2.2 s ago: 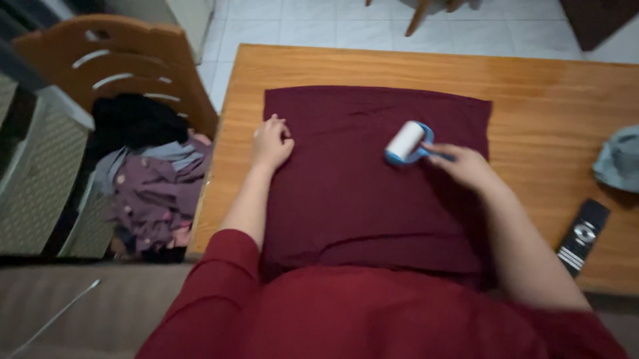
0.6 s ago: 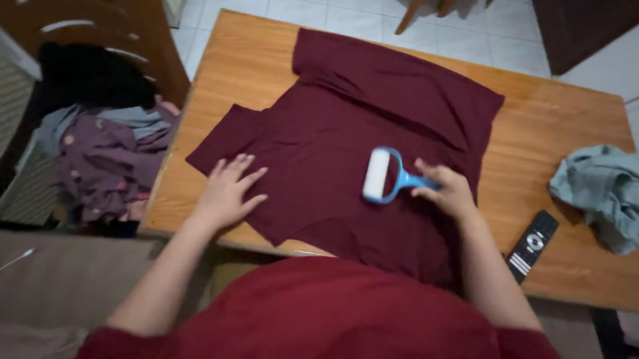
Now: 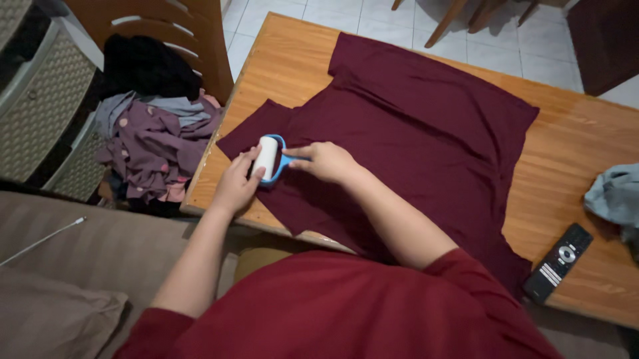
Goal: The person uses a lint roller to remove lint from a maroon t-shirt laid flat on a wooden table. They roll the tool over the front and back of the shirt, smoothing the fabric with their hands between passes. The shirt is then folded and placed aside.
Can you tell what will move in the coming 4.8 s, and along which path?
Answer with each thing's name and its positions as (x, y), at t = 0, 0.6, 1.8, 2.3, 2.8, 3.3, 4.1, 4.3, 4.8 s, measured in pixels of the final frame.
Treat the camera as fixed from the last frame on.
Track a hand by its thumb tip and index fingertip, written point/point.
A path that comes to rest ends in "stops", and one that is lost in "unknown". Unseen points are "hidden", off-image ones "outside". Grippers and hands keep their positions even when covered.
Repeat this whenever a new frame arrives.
blue and white lint roller: (273, 160) (395, 176) (326, 117) (407, 171) (359, 155) (442, 185) (355, 177) (435, 174) (302, 180)
left hand: (264, 168)/(262, 149) (282, 194)/(274, 170) (324, 180)/(293, 137) (332, 192)/(310, 158) (353, 186)/(343, 162) (421, 188)/(428, 175) (339, 181)/(345, 167) (419, 177)/(424, 165) (288, 183)/(291, 167)
right hand: (298, 167)/(291, 154) (413, 184)/(413, 170) (341, 126)/(342, 112) (427, 181)/(424, 166) (419, 184)/(417, 165) (528, 182)/(521, 165) (508, 177)/(507, 162) (502, 175)/(504, 162) (477, 174)/(488, 161)

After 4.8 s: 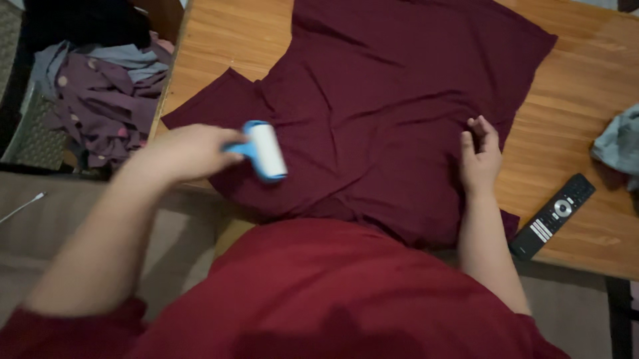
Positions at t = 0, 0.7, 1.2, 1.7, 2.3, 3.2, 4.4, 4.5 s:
blue and white lint roller: (261, 151) (293, 21) (256, 123) (356, 86) (269, 138) (245, 119) (224, 117) (196, 109)
maroon t-shirt: (384, 115) (377, 107) (377, 98) stops
left hand: (243, 156)/(247, 135) (279, 34)/(290, 29) (238, 131)/(245, 110) (340, 90)/(339, 77) (248, 144)/(254, 123) (224, 139)/(224, 114) (187, 103)/(180, 77) (184, 101)/(181, 77)
right hand: (465, 134)/(480, 118) (430, 137)/(446, 104) (436, 117)/(462, 89) (443, 114)/(467, 91) (444, 110)/(465, 88) (388, 139)/(393, 133) (246, 130)/(237, 111) (224, 124)/(214, 105)

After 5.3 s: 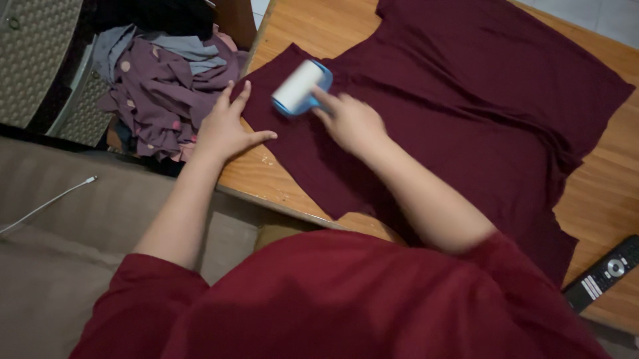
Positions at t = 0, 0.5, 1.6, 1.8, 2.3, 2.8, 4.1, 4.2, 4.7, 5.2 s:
blue and white lint roller: (304, 89) (426, 162) (512, 150) (408, 205) (492, 212) (395, 178) (481, 72) (517, 91) (566, 136) (561, 175)
maroon t-shirt: (444, 125) (444, 125) (407, 105) (408, 107) (408, 107) (408, 107) (394, 119) (417, 121) (481, 108) (472, 143)
left hand: (274, 139)/(245, 81) (269, 133)/(241, 78) (361, 149)/(372, 114) (362, 199)/(364, 184) (361, 193)/(353, 190) (351, 183)/(352, 174) (348, 159)/(321, 110) (362, 141)/(346, 87) (402, 154)/(409, 105) (323, 204)/(323, 163)
right hand: (318, 115)/(315, 90) (446, 184)/(442, 159) (495, 184)/(503, 176) (435, 210)/(433, 186) (517, 218)/(510, 208) (425, 185)/(416, 173) (488, 107)/(515, 76) (511, 124)/(546, 99) (550, 166)/(578, 160) (543, 210)/(561, 210)

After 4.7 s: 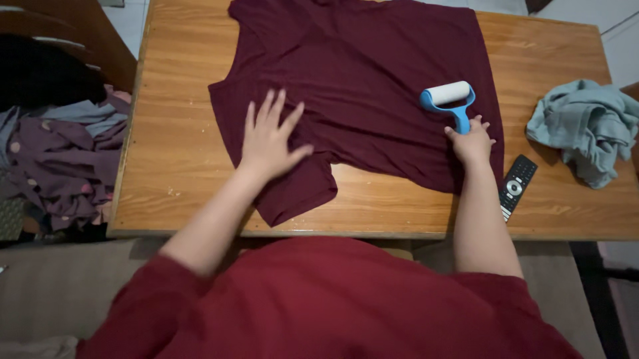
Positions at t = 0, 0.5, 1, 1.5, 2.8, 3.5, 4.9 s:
blue and white lint roller: (451, 102) (447, 135) (275, 144) (362, 145) (436, 174) (308, 62) (409, 160)
maroon t-shirt: (359, 95) (342, 125) (333, 139) (333, 139) (333, 139) (333, 139) (341, 149)
left hand: (306, 153)/(296, 107) (239, 219)/(232, 180) (209, 149)/(176, 120) (193, 145)/(197, 126) (284, 150)/(264, 109) (310, 168)/(274, 115) (310, 163)/(283, 111)
right hand: (446, 131)/(468, 119) (442, 169)/(458, 165) (292, 153)/(286, 136) (383, 158)/(375, 139) (456, 197)/(454, 170) (319, 79)/(321, 64) (408, 196)/(423, 167)

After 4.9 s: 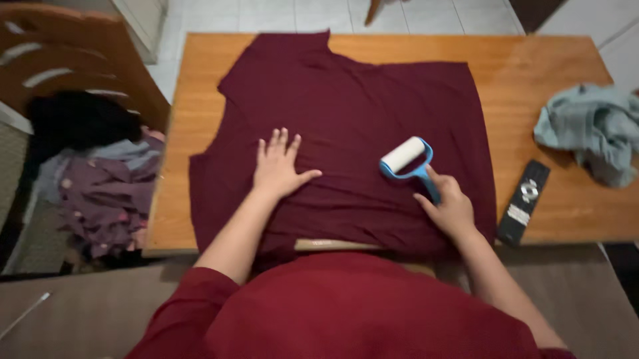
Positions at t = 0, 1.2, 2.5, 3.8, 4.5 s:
blue and white lint roller: (410, 163) (358, 144) (356, 156) (419, 128) (451, 183)
maroon t-shirt: (344, 155) (318, 168) stops
left hand: (319, 174)/(292, 131) (229, 138)/(226, 124) (237, 152)/(222, 127) (359, 177)/(342, 134) (356, 177)/(338, 134)
right hand: (415, 196)/(425, 167) (373, 158)/(372, 141) (368, 171)/(368, 155) (424, 145)/(427, 131) (455, 200)/(457, 182)

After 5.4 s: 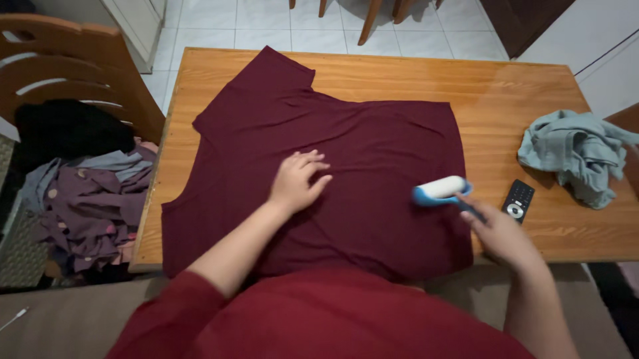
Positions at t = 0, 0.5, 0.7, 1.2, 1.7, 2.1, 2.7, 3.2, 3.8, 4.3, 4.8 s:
blue and white lint roller: (444, 193) (361, 107) (361, 112) (404, 191) (304, 125) (378, 166) (383, 166) (376, 190) (222, 151) (324, 170) (245, 120)
maroon t-shirt: (319, 179) (319, 179) (319, 179) (319, 179) (319, 179) (312, 193) (327, 201) (314, 221) (311, 216) stops
left hand: (329, 182)/(324, 166) (292, 206)/(275, 170) (290, 206)/(274, 171) (292, 203)/(276, 169) (288, 203)/(273, 171) (287, 196)/(263, 162) (246, 181)/(232, 158) (219, 217)/(209, 185) (211, 211)/(195, 193) (258, 181)/(224, 148) (269, 183)/(227, 143)
right hand: (464, 218)/(461, 200) (371, 121)/(371, 109) (369, 128)/(369, 115) (418, 205)/(413, 191) (315, 134)/(315, 124) (386, 199)/(406, 156) (396, 199)/(402, 188) (394, 209)/(401, 183) (243, 164)/(236, 149) (341, 186)/(337, 170) (262, 129)/(259, 116)

